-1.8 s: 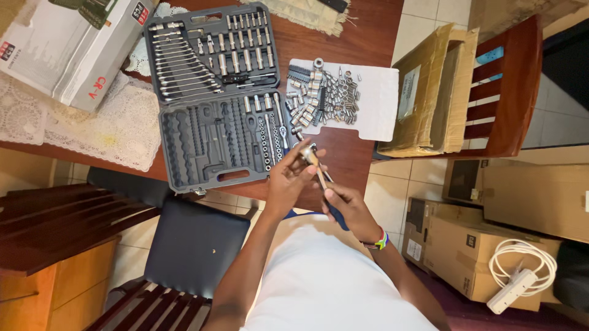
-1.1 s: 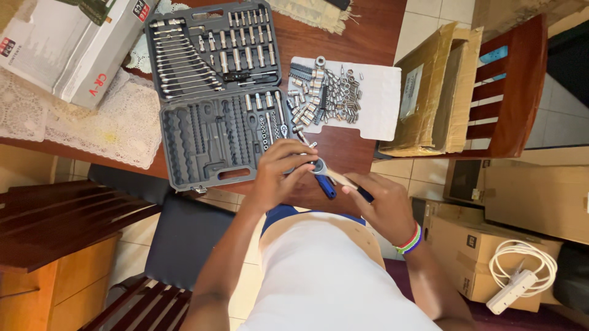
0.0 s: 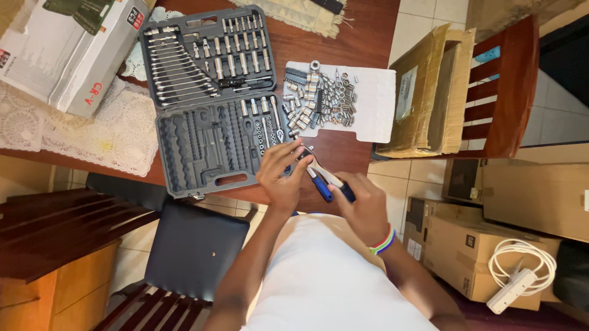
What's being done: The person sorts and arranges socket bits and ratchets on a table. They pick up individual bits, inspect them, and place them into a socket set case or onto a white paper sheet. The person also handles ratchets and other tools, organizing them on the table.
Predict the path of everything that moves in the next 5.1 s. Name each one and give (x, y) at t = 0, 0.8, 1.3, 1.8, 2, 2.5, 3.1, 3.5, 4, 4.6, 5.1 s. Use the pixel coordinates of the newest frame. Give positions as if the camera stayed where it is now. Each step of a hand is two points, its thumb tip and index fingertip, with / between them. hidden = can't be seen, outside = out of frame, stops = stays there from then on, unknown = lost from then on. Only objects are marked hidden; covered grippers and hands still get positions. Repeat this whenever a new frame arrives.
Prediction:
left hand: (311, 156)/(302, 147) (304, 151)/(295, 145) (310, 152)/(301, 141) (312, 155)/(306, 145) (312, 154)/(303, 145) (311, 158)/(308, 148) (309, 151)/(303, 143) (313, 153)/(303, 148) (313, 166)/(313, 157) (294, 166)/(293, 161) (288, 176)/(286, 172)
right hand: (330, 188)/(336, 174) (327, 181)/(333, 169) (333, 180)/(337, 168) (339, 179)/(342, 168) (335, 179)/(338, 168) (338, 179)/(343, 168) (331, 179)/(336, 168) (331, 183)/(336, 172) (341, 185)/(344, 175) (339, 175)/(340, 184) (331, 170)/(335, 175)

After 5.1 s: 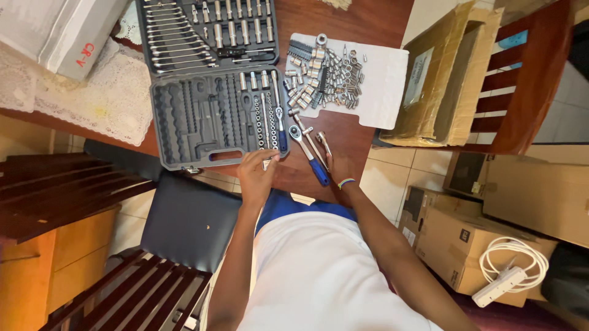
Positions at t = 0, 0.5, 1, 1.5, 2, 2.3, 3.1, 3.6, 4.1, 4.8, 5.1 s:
small chrome socket: (268, 163) (265, 163) (267, 162) (269, 161) (270, 161) (266, 149) (257, 120) (246, 98) hidden hidden hidden
left hand: (278, 158)/(276, 153) (275, 158)/(274, 153) (290, 162)/(289, 158) (281, 161)/(281, 157) (281, 158)/(283, 153) (280, 155)/(283, 151) (260, 121)/(258, 116) (249, 95)/(249, 91) (256, 104)/(250, 105) (256, 101)/(254, 101) (260, 105)/(260, 104)
right hand: (328, 154)/(332, 158) (334, 154)/(335, 158) (332, 151)/(335, 153) (329, 152)/(333, 153) (325, 154)/(329, 150) (325, 153)/(329, 148) (304, 151)/(305, 143) (308, 149)/(307, 142) (309, 151)/(308, 142) (316, 152)/(312, 144) (306, 157)/(302, 149)

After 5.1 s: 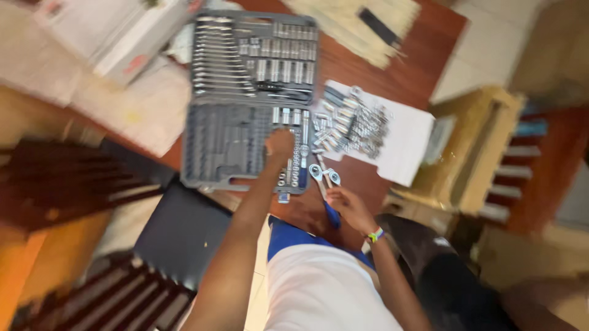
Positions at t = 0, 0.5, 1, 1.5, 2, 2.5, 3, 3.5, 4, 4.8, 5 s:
small chrome socket: hidden (278, 218) (272, 277) (314, 270) hidden hidden hidden hidden hidden hidden hidden
small chrome bit socket: hidden (321, 218) (325, 235) (329, 258) (394, 151) (394, 125) (392, 119) (381, 148) (317, 161) (322, 137) (302, 137)
left hand: (289, 141)/(289, 139) (276, 226)/(272, 221) (277, 281)/(270, 274) (332, 254)/(322, 251) (389, 205)/(380, 198) (386, 197)/(376, 192) (376, 204)/(368, 200) (341, 230)/(333, 225) (305, 251)/(300, 247) (337, 210)/(332, 205) (339, 217)/(334, 214)
right hand: (330, 203)/(327, 194) (307, 226)/(300, 215) (281, 274)/(273, 268) (335, 260)/(325, 254) (392, 155)/(392, 148) (390, 128)/(392, 123) (391, 123)/(394, 118) (379, 150)/(381, 145) (318, 164)/(314, 158) (323, 141)/(320, 135) (306, 140)/(301, 135)

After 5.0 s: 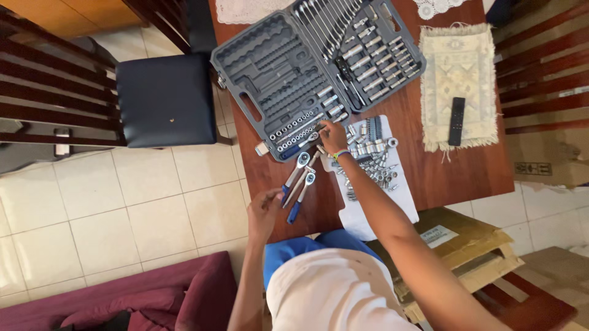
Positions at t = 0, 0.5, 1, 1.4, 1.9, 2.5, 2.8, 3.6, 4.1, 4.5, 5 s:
small chrome bit socket: (320, 127) (309, 115) (319, 124) (342, 189) (390, 195) (370, 203) (369, 204) (372, 202) (389, 196) (391, 200) hidden
left hand: (280, 196)/(279, 191) (256, 199)/(258, 195) (232, 193)/(234, 189) (276, 194)/(277, 189) (346, 214)/(342, 212) (336, 208)/(331, 203) (298, 212)/(295, 208) (281, 202)/(279, 198) (288, 193)/(287, 189) (288, 172)/(285, 167) (269, 144)/(267, 137)
right hand: (320, 132)/(321, 124) (311, 117)/(311, 113) (318, 128)/(322, 126) (340, 190)/(345, 189) (390, 196)/(389, 192) (371, 206)/(371, 202) (369, 208)/(370, 204) (370, 204)/(371, 201) (385, 195)/(389, 193) (384, 197)/(386, 193) (333, 201)/(328, 196)

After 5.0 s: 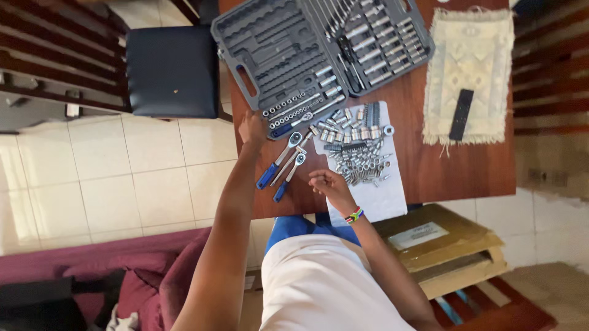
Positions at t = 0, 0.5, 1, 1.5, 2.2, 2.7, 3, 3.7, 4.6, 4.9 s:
short chrome socket: (265, 113) (263, 125) (260, 139) (257, 156) (289, 213) (298, 217) (303, 217) (308, 214) (314, 239) (326, 233)
left hand: (262, 120)/(261, 113) (264, 116)/(265, 114) (263, 117)/(263, 115) (254, 163)/(253, 156) (280, 215)/(285, 204) (288, 211)/(296, 207) (295, 217)/(302, 209) (307, 225)/(304, 207) (322, 247)/(304, 237) (327, 242)/(318, 221)
right hand: (315, 181)/(311, 176) (311, 171)/(308, 167) (326, 177)/(322, 173) (300, 180)/(297, 175) (299, 212)/(297, 204) (302, 223)/(304, 208) (315, 205)/(309, 211) (322, 203)/(312, 205) (314, 223)/(310, 223) (331, 219)/(326, 216)

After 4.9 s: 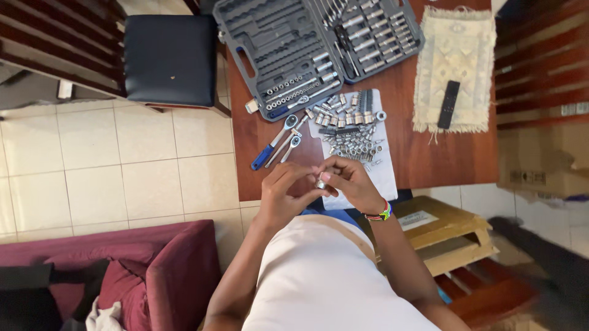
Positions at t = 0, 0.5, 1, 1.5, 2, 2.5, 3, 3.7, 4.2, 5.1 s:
short chrome socket: (320, 184) (361, 176) (364, 175) (366, 171) (360, 174) (330, 164) (339, 167) (318, 133) hidden hidden
short chrome socket: (269, 92) (269, 92) (269, 92) (269, 92) (269, 92) (269, 92) (273, 100) (282, 120) (318, 174) (315, 188)
left hand: (321, 191)/(314, 169) (308, 167)/(301, 146) (315, 170)/(316, 156) (325, 169)/(324, 155) (287, 137)/(285, 131) (268, 100)/(266, 94) (269, 93)/(267, 93) (280, 130)/(274, 120) (318, 182)/(314, 170) (320, 197)/(308, 180)
right hand: (325, 175)/(320, 173) (362, 175)/(359, 172) (359, 172)/(367, 170) (361, 169)/(369, 166) (352, 172)/(360, 171) (325, 168)/(326, 163) (334, 171)/(333, 165) (317, 149)/(313, 134) (327, 174)/(319, 164) (323, 176)/(319, 177)

